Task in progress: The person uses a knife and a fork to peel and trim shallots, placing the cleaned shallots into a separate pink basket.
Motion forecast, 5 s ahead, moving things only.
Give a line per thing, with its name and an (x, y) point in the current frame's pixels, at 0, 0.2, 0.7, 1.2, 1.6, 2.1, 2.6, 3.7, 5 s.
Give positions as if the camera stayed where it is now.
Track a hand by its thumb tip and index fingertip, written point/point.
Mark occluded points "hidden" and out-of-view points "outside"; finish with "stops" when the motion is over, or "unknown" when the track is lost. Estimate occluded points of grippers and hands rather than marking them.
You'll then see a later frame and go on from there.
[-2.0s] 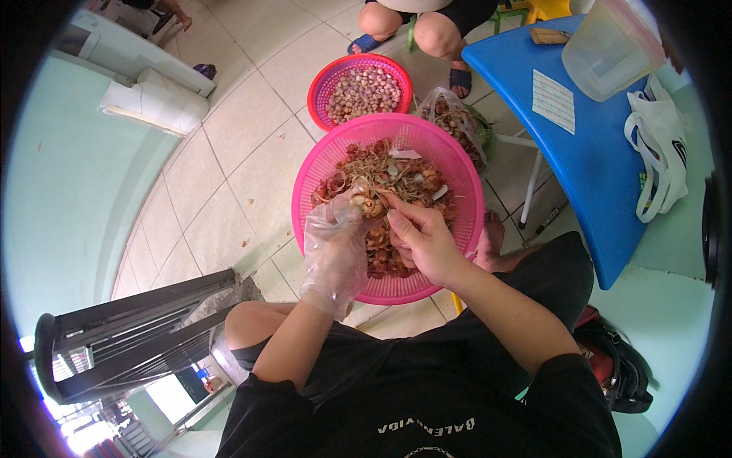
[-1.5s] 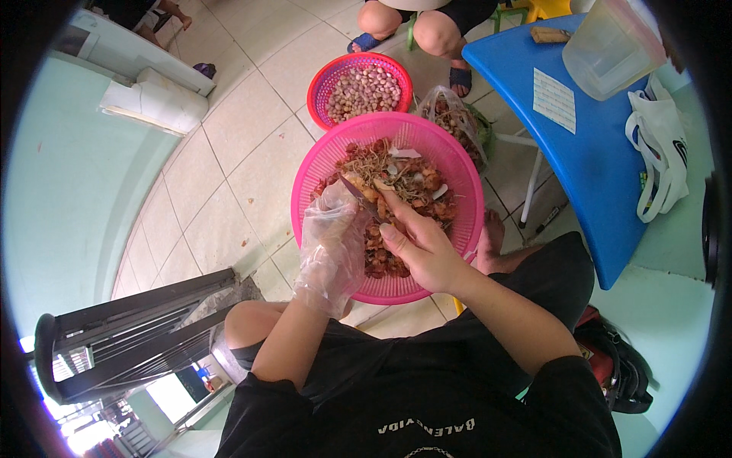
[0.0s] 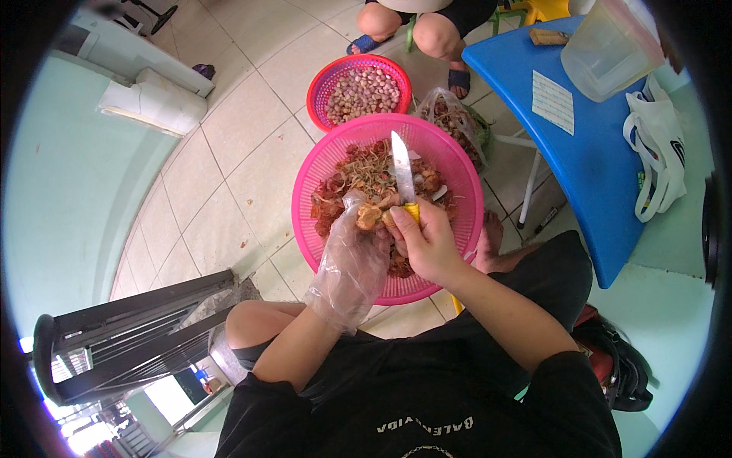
small knife with yellow handle: (407, 192) (414, 187) (415, 186) (405, 196) (412, 187) (438, 166) hidden (372, 226) (384, 212)
cluster of shallots: (372, 215) (371, 209) (392, 201) (387, 200) (392, 191) (410, 187) (382, 195) (361, 205) (360, 202)
left hand: (354, 202)/(376, 195) (357, 199)/(373, 193) (395, 207)/(396, 203) (377, 205)/(382, 198) (374, 184)/(389, 180) (376, 197)/(407, 204) (356, 193)/(375, 191) (340, 207)/(340, 200) (340, 195)/(350, 184)
right hand: (392, 213)/(386, 215) (399, 205)/(388, 211) (403, 201)/(394, 190) (388, 215)/(378, 198) (393, 212)/(394, 177) (420, 188)/(416, 171) (424, 194)/(413, 174) (382, 244)/(364, 198) (386, 214)/(371, 192)

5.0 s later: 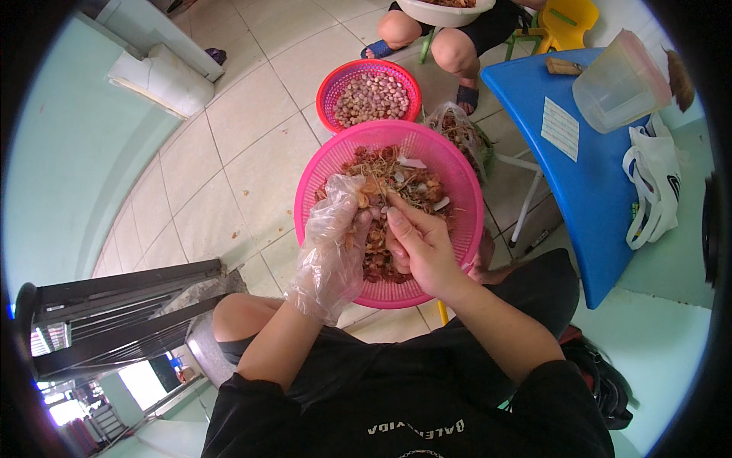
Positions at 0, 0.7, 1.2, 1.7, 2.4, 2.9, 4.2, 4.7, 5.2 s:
small knife with yellow handle: (390, 215) (373, 221) (373, 215) (379, 221) (378, 223) (376, 220) (387, 220) (372, 229) (372, 226)
cluster of shallots: (367, 203) (359, 202) (355, 208) (342, 205) (338, 202) (352, 197) (356, 205) stops
left hand: (349, 193)/(359, 184) (347, 205)/(357, 195) (347, 201)/(346, 187) (337, 190)/(339, 174) (342, 195)/(344, 184) (347, 196)/(350, 186) (340, 203)/(346, 186) (342, 197)/(344, 186) (339, 206)/(344, 191)
right hand: (393, 217)/(378, 194) (384, 235)/(368, 203) (382, 228)/(369, 201) (387, 240)/(385, 200) (385, 241)/(382, 198) (387, 232)/(370, 199) (395, 225)/(374, 200) (384, 239)/(369, 203) (382, 241)/(366, 205)

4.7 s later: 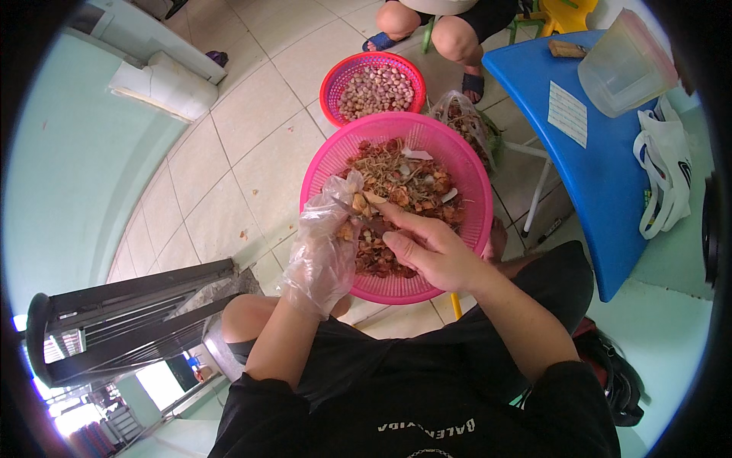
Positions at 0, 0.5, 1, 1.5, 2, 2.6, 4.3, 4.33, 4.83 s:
small knife with yellow handle: (376, 226) (376, 222) (375, 221) (388, 216) (384, 217) (396, 209) (400, 197) (400, 195) (395, 204)
left hand: (345, 194)/(347, 182) (342, 203)/(347, 188) (344, 203)/(346, 185) (348, 198)/(353, 177) (354, 204)/(349, 189) (342, 194)/(351, 179) (351, 190)/(363, 180) (351, 191)/(363, 181) (346, 204)/(367, 201)
right hand: (388, 235)/(372, 198) (386, 237)/(369, 201) (387, 235)/(370, 198) (397, 223)/(376, 196) (394, 228)/(373, 200) (405, 219)/(384, 192) (409, 215)/(399, 181) (410, 213)/(399, 181) (407, 223)/(395, 193)

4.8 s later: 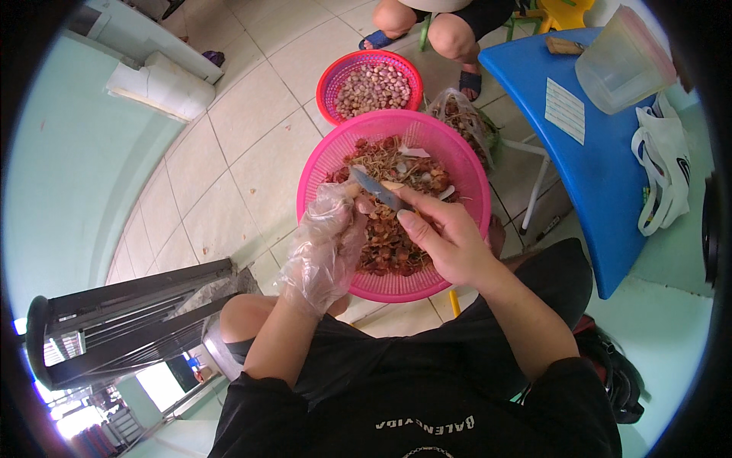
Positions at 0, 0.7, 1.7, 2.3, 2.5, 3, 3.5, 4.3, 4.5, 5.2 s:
small knife with yellow handle: (392, 202) (378, 229) (384, 224) (380, 223) (380, 223) (381, 221) (373, 222) (384, 222) (384, 217) (379, 216)
cluster of shallots: (357, 196) (361, 205) (366, 209) (370, 214) (370, 210) (369, 214) (362, 213) (367, 212) (367, 210) (361, 206)
left hand: (343, 203)/(364, 199) (351, 207)/(364, 198) (359, 207)/(364, 195) (365, 213)/(365, 217) (366, 214)/(368, 211) (361, 213)/(358, 196) (357, 211)/(355, 192) (353, 207)/(356, 198) (355, 204)/(357, 196) (343, 207)/(347, 191)
right hand: (405, 221)/(392, 191) (390, 243)/(376, 198) (390, 236)/(373, 200) (392, 231)/(373, 199) (391, 233)/(370, 203) (389, 239)/(374, 210) (387, 239)/(369, 207) (393, 228)/(372, 205) stops

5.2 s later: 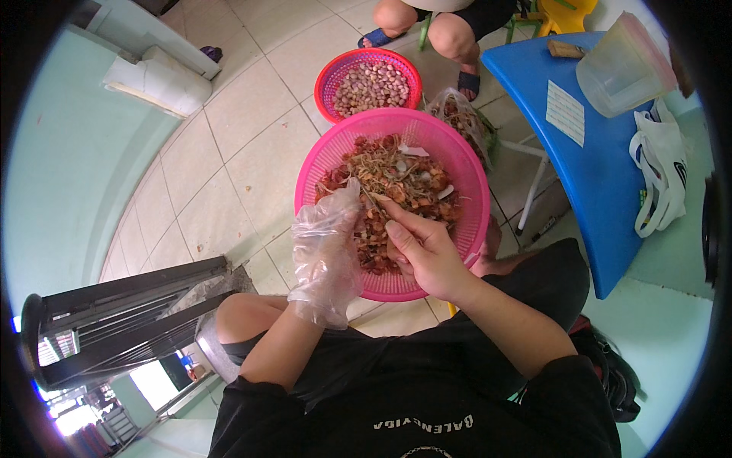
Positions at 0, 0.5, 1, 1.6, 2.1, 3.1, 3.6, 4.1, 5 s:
small knife with yellow handle: (380, 214) (390, 214) (373, 223) (371, 228) (374, 220) (373, 229) stops
cluster of shallots: (361, 204) (374, 207) (361, 218) (358, 219) (362, 213) stops
left hand: (344, 205)/(348, 188) (361, 204)/(362, 196) (352, 206)/(358, 196) (350, 210)/(358, 195) (353, 207)/(356, 189) (353, 214)/(361, 200) (349, 209)/(357, 196) (356, 216)/(362, 205) (358, 211)/(365, 197)
right hand: (390, 227)/(376, 201) (399, 221)/(379, 201) (386, 239)/(369, 206) (386, 245)/(366, 214) (385, 236)/(369, 206) (388, 244)/(373, 200) (387, 244)/(377, 193) (387, 248)/(378, 195) (388, 246)/(377, 203)

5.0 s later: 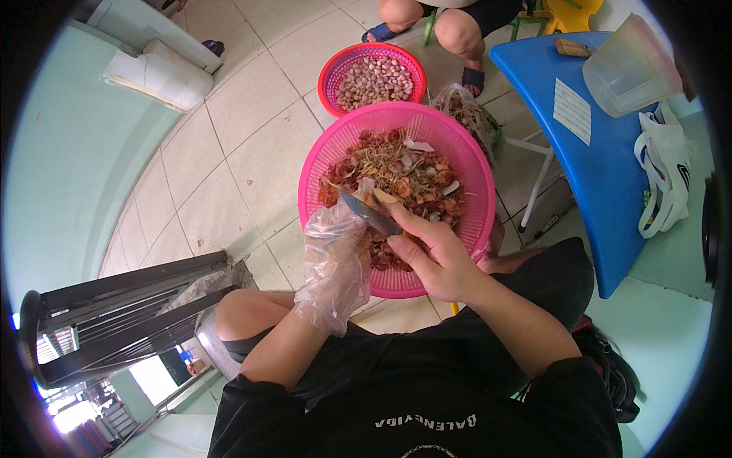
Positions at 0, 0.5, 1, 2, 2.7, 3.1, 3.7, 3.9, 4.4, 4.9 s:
cluster of shallots: (368, 203) (365, 205) (365, 207) (359, 208) (362, 211) (363, 207) (360, 210) (365, 203) (363, 217) (364, 209)
left hand: (363, 206)/(370, 191) (364, 206)/(372, 190) (365, 207)/(371, 191) (359, 204)/(366, 193) (359, 210)/(364, 190) (354, 204)/(359, 189) (360, 211)/(362, 197) (356, 204)/(359, 193) (360, 212)/(359, 189) (350, 204)/(352, 184)
right hand: (394, 242)/(382, 198) (393, 243)/(379, 203) (391, 244)/(378, 196) (390, 248)/(376, 202) (395, 241)/(381, 203) (400, 236)/(382, 198) (396, 240)/(383, 202) (400, 237)/(385, 208) (394, 244)/(377, 199) (409, 247)/(378, 213)

